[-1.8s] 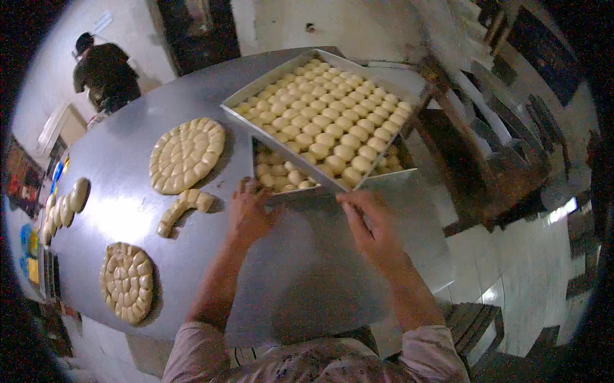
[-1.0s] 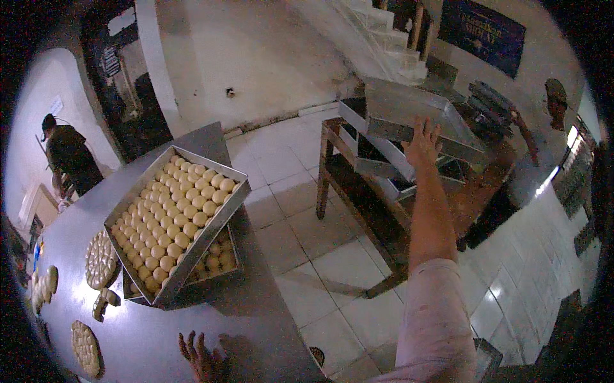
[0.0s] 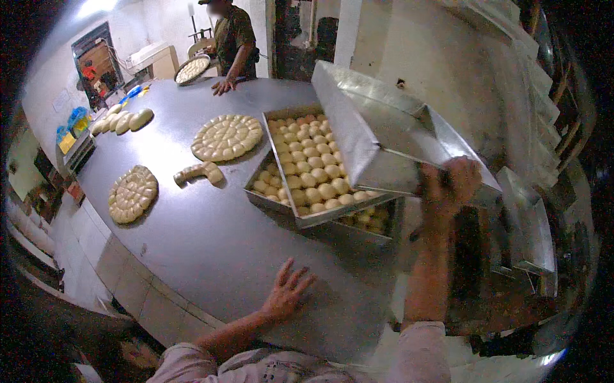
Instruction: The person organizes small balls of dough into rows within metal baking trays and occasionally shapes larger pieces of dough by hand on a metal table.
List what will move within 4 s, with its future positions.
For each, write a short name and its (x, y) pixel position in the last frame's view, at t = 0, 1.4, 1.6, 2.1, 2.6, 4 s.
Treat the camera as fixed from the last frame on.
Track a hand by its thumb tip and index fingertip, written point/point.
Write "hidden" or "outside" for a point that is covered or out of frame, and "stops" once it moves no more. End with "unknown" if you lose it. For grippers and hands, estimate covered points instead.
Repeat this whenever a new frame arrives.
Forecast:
deep rectangular metal baking tray: (398, 139) (320, 167) (320, 167) (320, 177) (312, 175) (317, 183)
metal tray full of dough balls: (324, 163) (324, 163) (324, 163) (318, 237) (312, 249) (282, 252)
strip of cut dough pieces: (199, 171) (199, 171) (199, 171) (199, 171) (199, 171) (212, 246)
left hand: (305, 298)/(312, 280) (256, 237)/(252, 219) (254, 244)/(248, 225) (302, 266)/(299, 257) (278, 263)/(274, 252) (207, 257)/(218, 239)
right hand: (423, 161)/(444, 172) (373, 267)/(378, 258) (370, 275)/(378, 266) (359, 244)/(368, 221) (360, 246)/(370, 228) (300, 329)/(318, 322)

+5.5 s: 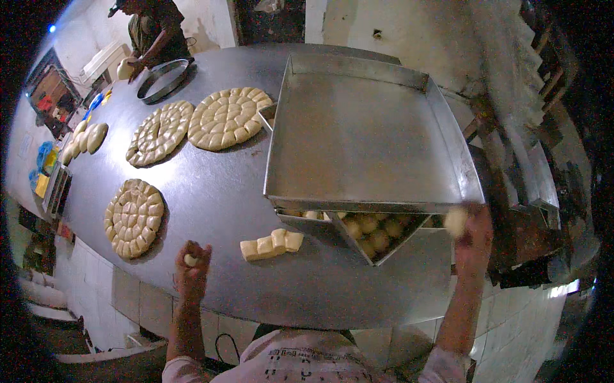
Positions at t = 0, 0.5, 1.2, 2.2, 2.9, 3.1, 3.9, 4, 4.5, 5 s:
small dough ball: (457, 222) (289, 181) stops
small dough ball: (191, 259) (260, 210) (321, 280) (410, 283) (439, 277) (388, 179) (311, 186) stops
small dough ball: hidden hidden hidden hidden (241, 262) (251, 268) (406, 301) (422, 269) (396, 272) (442, 269)
small dough ball: hidden hidden hidden (193, 247) (224, 267) (231, 271) (235, 256) (259, 270) (308, 284) (297, 282)
left hand: (206, 250)/(196, 260) (284, 211)/(257, 203) (295, 285)/(312, 275) (199, 252)/(197, 244) (240, 273)/(234, 252) (242, 280)/(237, 263) (248, 262)/(248, 254) (273, 274)/(267, 268) (319, 296)/(314, 280) (312, 290)/(301, 287)
right hand: (471, 221)/(472, 199) (440, 196)/(448, 181) (337, 291)/(340, 266) (402, 278)/(410, 272) (444, 279)/(445, 268) (391, 177)/(394, 146) (401, 304)/(407, 289) (413, 263)/(427, 245) (396, 270)/(404, 266) (435, 263)/(437, 257)

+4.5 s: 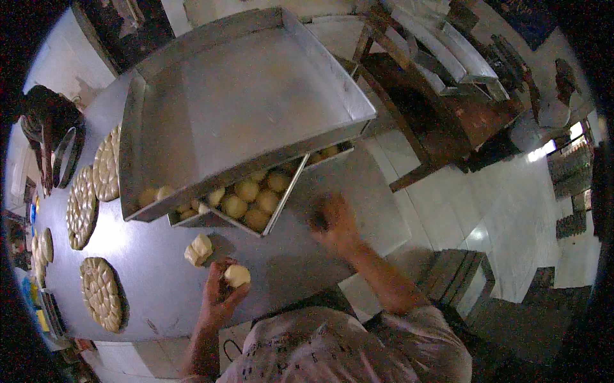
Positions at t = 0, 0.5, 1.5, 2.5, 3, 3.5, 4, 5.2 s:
strip of cut dough pieces: (199, 249) (199, 249) (199, 249) (199, 249) (199, 249) (207, 243) (230, 297) hidden
small dough ball: (323, 218) (379, 190) (181, 181) stops
small dough ball: (237, 276) (226, 278) hidden (346, 240) (371, 190) (221, 133) (204, 170) (204, 170)
left hand: (248, 283)/(235, 271) (238, 281)/(228, 283) (167, 306)/(199, 279) (206, 209)/(195, 149) (159, 229)/(153, 235) (209, 258)/(202, 242) (216, 306)/(217, 297) (254, 275)/(244, 271)
right hand: (320, 218)/(326, 209) (366, 188)/(367, 180) (186, 321)/(173, 278) (332, 231)/(335, 223) (354, 193)/(359, 178) (224, 128)/(221, 101) (232, 295)/(224, 270) (363, 215)/(364, 202)

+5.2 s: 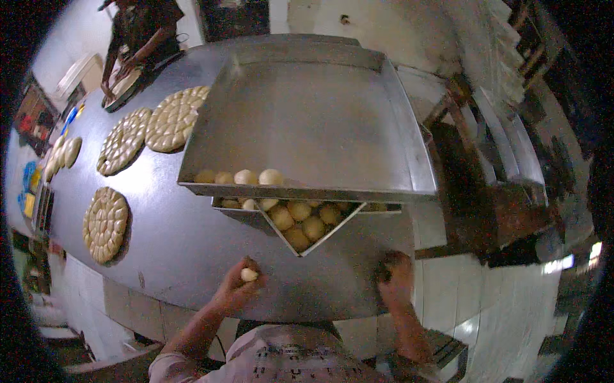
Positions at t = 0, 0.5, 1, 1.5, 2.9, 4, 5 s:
small dough ball: (387, 272) (296, 177) stops
small dough ball: (249, 275) (248, 277) (320, 304) (391, 276) (324, 177) stops
small dough ball: hidden hidden hidden hidden (239, 271) (364, 244) (348, 176)
small dough ball: hidden hidden hidden hidden (223, 275) (218, 264) (237, 270)
left hand: (266, 282)/(258, 275) (236, 273)/(246, 269) (185, 220)/(191, 217) (166, 196)/(165, 193) (227, 285)/(223, 266) (223, 279)/(220, 257) (223, 264)/(234, 262)
right hand: (382, 270)/(387, 260) (297, 175)/(293, 154) (309, 303)/(311, 289) (373, 270)/(387, 266) (330, 161)/(331, 141) (358, 242)/(370, 239) (366, 153)/(370, 127)

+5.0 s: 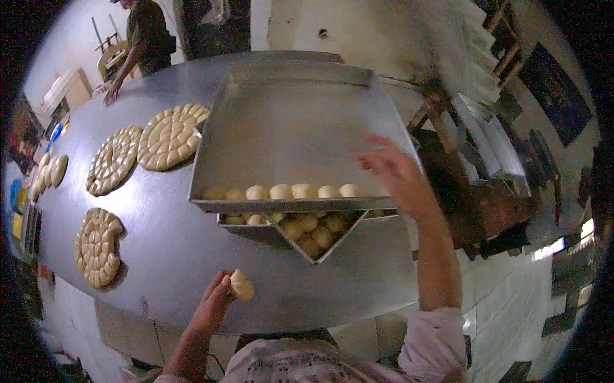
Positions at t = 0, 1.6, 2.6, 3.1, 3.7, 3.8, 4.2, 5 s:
small dough ball: (243, 286) (414, 213) (387, 194) (371, 183) stops
small dough ball: hidden (205, 274) (381, 258) (337, 277) (425, 195) (422, 180) (392, 182) (392, 182)
small dough ball: hidden hidden (110, 275) (135, 268) (200, 271) (205, 275) (281, 297) (381, 250)
left hand: (233, 280)/(241, 278) (214, 283)/(202, 268) (113, 277)/(106, 266) (131, 265)/(131, 261) (208, 280)/(198, 272) (215, 281)/(204, 274) (242, 299)/(259, 292) (117, 269)/(114, 264)
right hand: (363, 164)/(364, 141) (408, 218)/(406, 198) (375, 257)/(384, 252) (341, 264)/(348, 256) (422, 198)/(423, 180) (419, 183)/(421, 163) (295, 294)/(288, 275) (369, 258)/(375, 252)

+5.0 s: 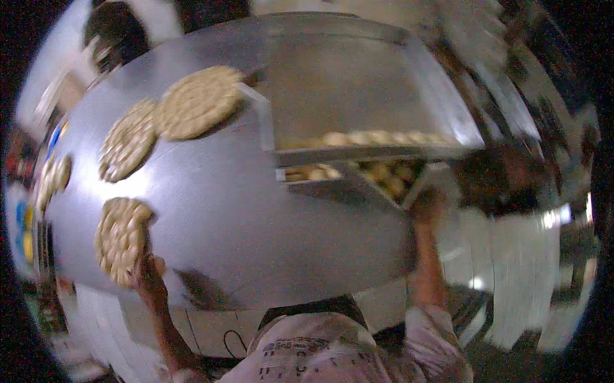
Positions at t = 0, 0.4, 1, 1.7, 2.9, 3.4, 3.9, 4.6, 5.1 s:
small dough ball: (425, 206) (401, 226) (474, 204) (469, 137) stops
small dough ball: (142, 268) (240, 252) (364, 179) (418, 152) (437, 213) (422, 219) (426, 49) (289, 124) (289, 124)
chunk of cut dough: hidden hidden hidden hidden (172, 282) (305, 231) (292, 239) (254, 240) (315, 242)
left hand: (151, 258)/(146, 253) (262, 245)/(253, 246) (416, 184)/(420, 153) (453, 156)/(449, 135) (165, 273)/(160, 263) (305, 246)/(288, 219) (295, 251)/(279, 235) (263, 242)/(260, 234) (327, 250)/(316, 242)
right hand: (416, 213)/(420, 207) (406, 223)/(411, 215) (479, 208)/(474, 196) (512, 146)/(507, 129) (427, 206)/(433, 200) (425, 218)/(428, 206) (432, 69)/(430, 56) (426, 234)/(433, 222) (425, 198)/(430, 193)

